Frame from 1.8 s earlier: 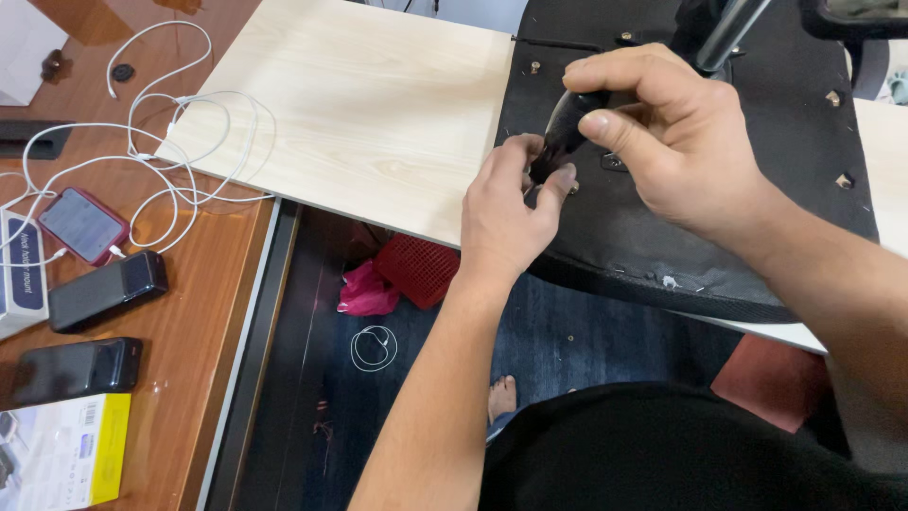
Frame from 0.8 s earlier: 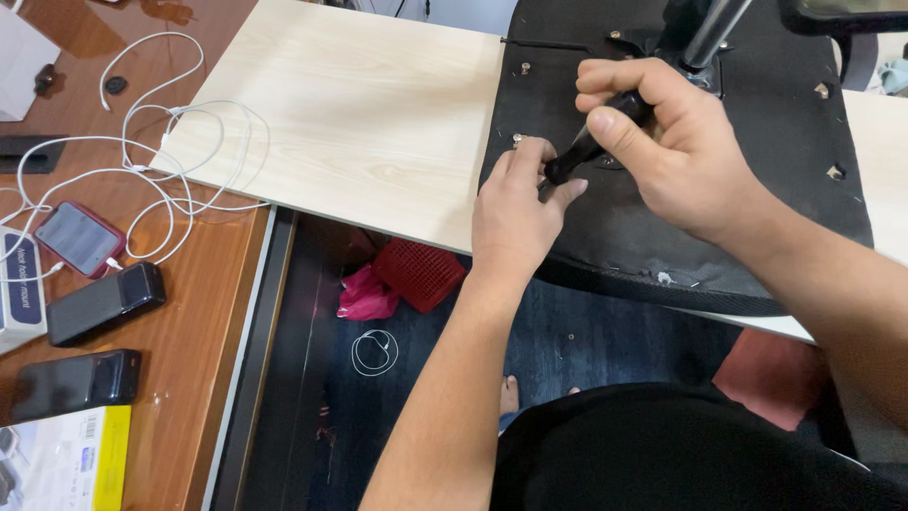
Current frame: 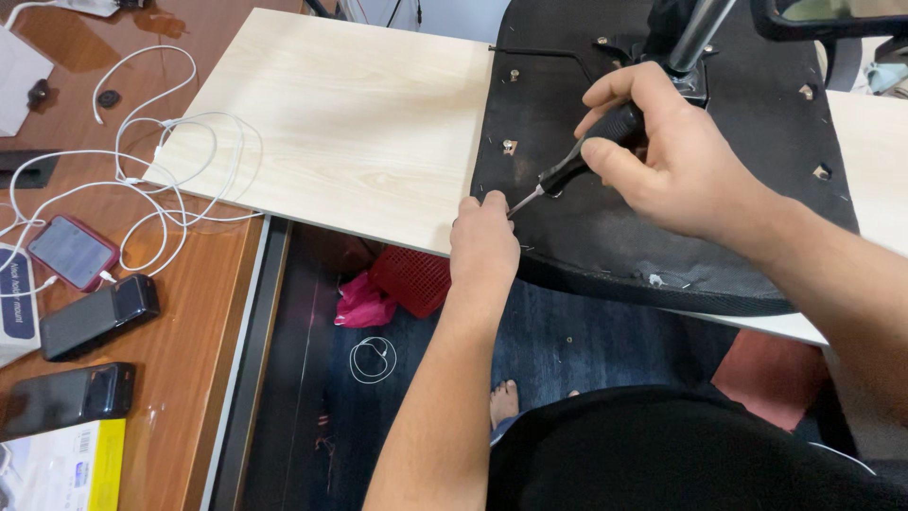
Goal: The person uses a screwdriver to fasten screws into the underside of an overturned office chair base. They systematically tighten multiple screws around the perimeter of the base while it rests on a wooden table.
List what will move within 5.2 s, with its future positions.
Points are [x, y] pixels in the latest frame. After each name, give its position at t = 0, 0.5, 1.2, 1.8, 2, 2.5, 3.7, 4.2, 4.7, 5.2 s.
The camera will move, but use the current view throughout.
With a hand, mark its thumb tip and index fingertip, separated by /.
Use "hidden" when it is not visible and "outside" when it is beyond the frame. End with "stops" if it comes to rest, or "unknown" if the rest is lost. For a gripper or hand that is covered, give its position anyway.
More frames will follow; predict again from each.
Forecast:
black-handled screwdriver: [575, 162] [582, 160] [626, 176] [654, 158] [635, 165] [601, 161] [578, 162] [552, 148] [543, 143] [535, 143]
right hand: [589, 149]/[592, 97] [606, 134]/[619, 95] [691, 134]/[694, 128] [720, 122]/[744, 92] [691, 123]/[709, 105] [635, 129]/[658, 104] [601, 137]/[624, 84] [582, 134]/[586, 70] [581, 106]/[577, 59] [561, 96]/[560, 63]

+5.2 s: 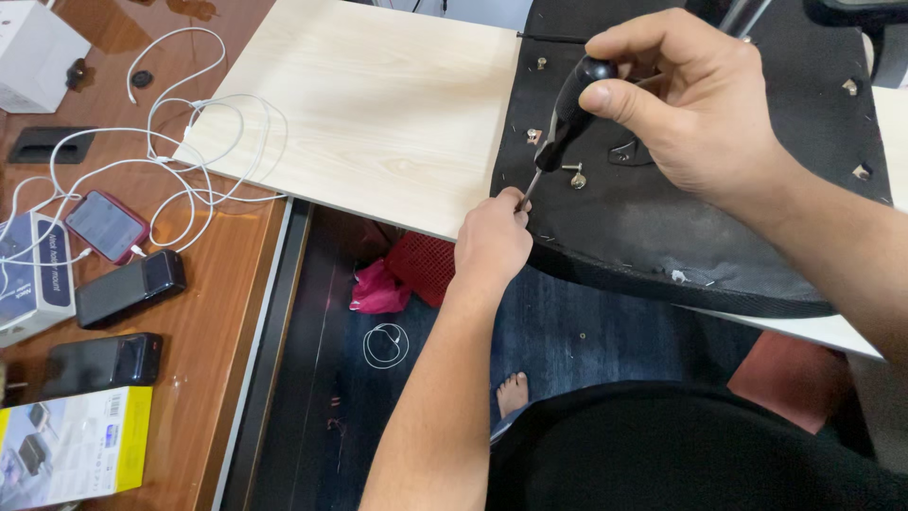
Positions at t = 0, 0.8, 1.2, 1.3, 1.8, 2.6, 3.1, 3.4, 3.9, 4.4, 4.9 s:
black-handled screwdriver: [559, 136] [549, 139] [549, 137] [550, 142] [553, 139] [558, 127] [563, 122] [570, 121] [581, 116] [584, 123] [557, 138]
right hand: [589, 87]/[588, 52] [573, 99]/[575, 51] [571, 102]/[569, 46] [571, 102]/[571, 52] [585, 102]/[585, 56] [592, 73]/[586, 37] [622, 62]/[605, 31] [627, 55]/[617, 23] [644, 58]/[633, 28] [634, 59]/[634, 37] [587, 110]/[584, 63]

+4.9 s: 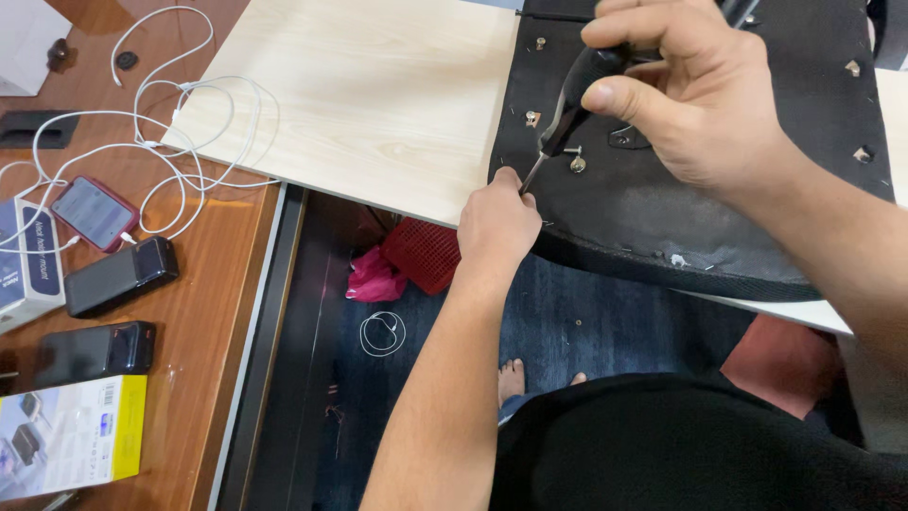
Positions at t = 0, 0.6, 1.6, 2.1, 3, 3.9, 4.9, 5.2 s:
black-handled screwdriver: [565, 121] [566, 129] [560, 127] [569, 137] [588, 146] [672, 169] [672, 203] [675, 207]
left hand: [527, 195]/[515, 193] [530, 204]/[513, 195] [519, 207]/[522, 189] [527, 204]/[518, 193] [530, 199]/[519, 198] [531, 195]/[515, 191] [540, 191]/[509, 193] [540, 181]/[502, 193]
right hand: [596, 91]/[594, 42] [610, 100]/[596, 58] [608, 99]/[586, 50] [612, 116]/[603, 68] [614, 142]/[600, 91] [756, 126]/[767, 108] [755, 171]/[744, 172] [759, 174]/[748, 179]

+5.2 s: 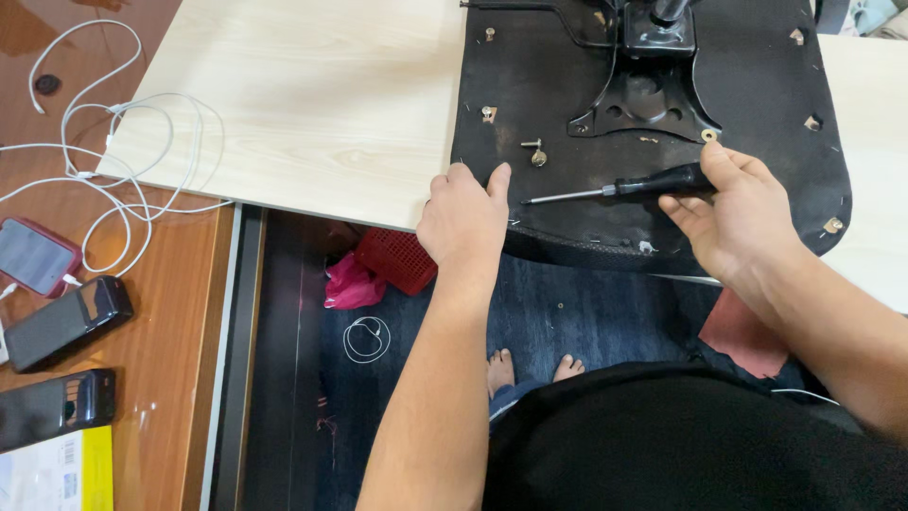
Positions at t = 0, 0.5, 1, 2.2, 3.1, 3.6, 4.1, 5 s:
black-handled screwdriver: [638, 185] [631, 183] [629, 181] [639, 232] [830, 376] hidden hidden [819, 346]
left hand: [503, 170]/[465, 186] [501, 194]/[479, 195] [498, 175]/[482, 192] [503, 178]/[479, 187] [538, 168]/[526, 157] unknown
right hand: [715, 144]/[705, 151] [706, 140]/[700, 148] [712, 134]/[702, 149] [681, 263]/[654, 223] [778, 369]/[725, 372] [766, 353]/[717, 335] [806, 384]/[745, 352] [825, 371]/[779, 322]

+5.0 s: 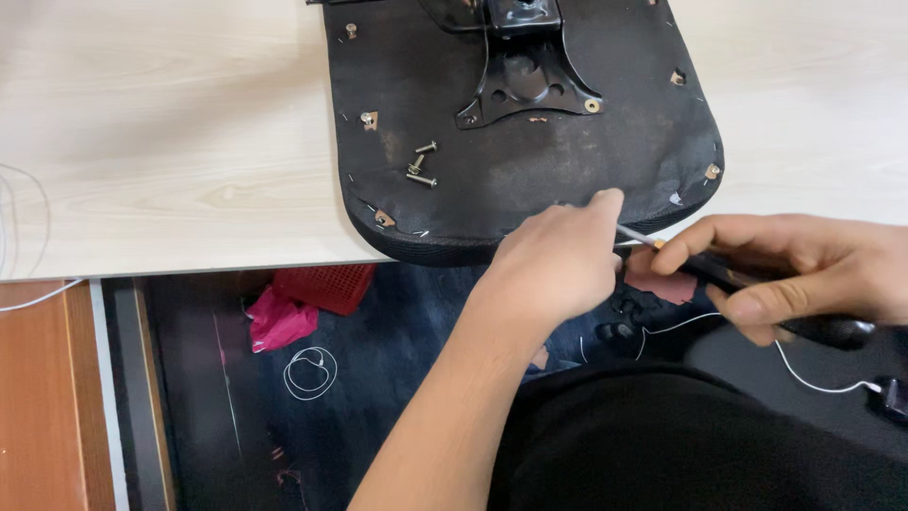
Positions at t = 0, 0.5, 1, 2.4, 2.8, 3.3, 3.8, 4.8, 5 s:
black-handled screwdriver: [717, 275] [672, 153] [688, 138] [800, 118] [777, 126] [791, 123] [799, 132] [792, 127] [786, 124]
left hand: [616, 253]/[607, 212] [617, 184]/[594, 203] [606, 174]/[592, 191] [547, 223]/[546, 168] [537, 223]/[533, 173] [654, 185]/[661, 164] [664, 182]/[664, 177] [663, 185]/[659, 176] [660, 182]/[656, 174]
right hand: [726, 298]/[680, 261] [749, 138]/[715, 112] [749, 132]/[724, 96] [864, 134]/[846, 114] [880, 113]/[837, 113] [873, 100]/[829, 110] [848, 111]/[868, 80] [810, 114]/[835, 50] [817, 109]/[832, 54]

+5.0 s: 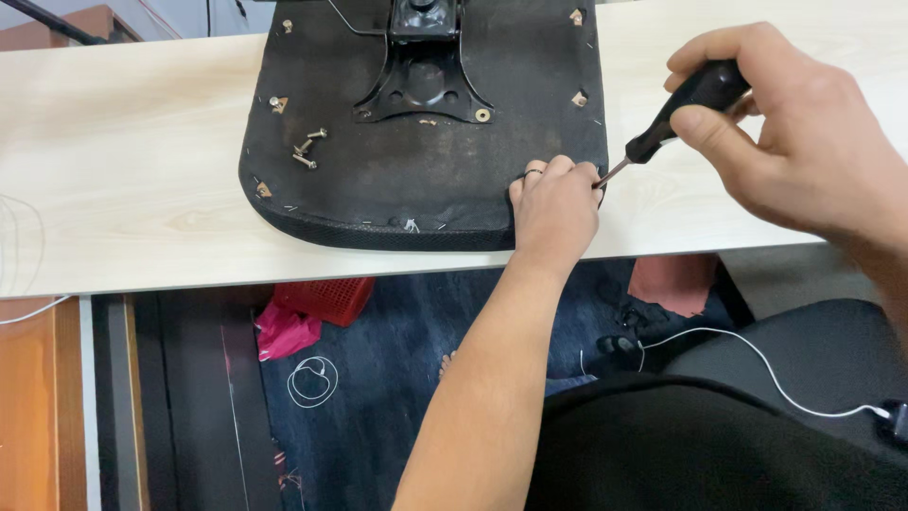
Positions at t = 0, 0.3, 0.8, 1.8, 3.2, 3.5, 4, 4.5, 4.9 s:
black-handled screwdriver: [658, 132] [663, 133] [654, 143] [655, 154] [644, 167] [650, 158] [641, 166] [635, 162] [626, 154]
right hand: [682, 117]/[694, 62] [686, 112]/[726, 71] [675, 156]/[685, 103] [678, 140]/[702, 115] [658, 171]/[655, 154] [661, 149]/[696, 120] [644, 169]/[654, 147] [635, 165]/[634, 125] [637, 168]/[635, 111]

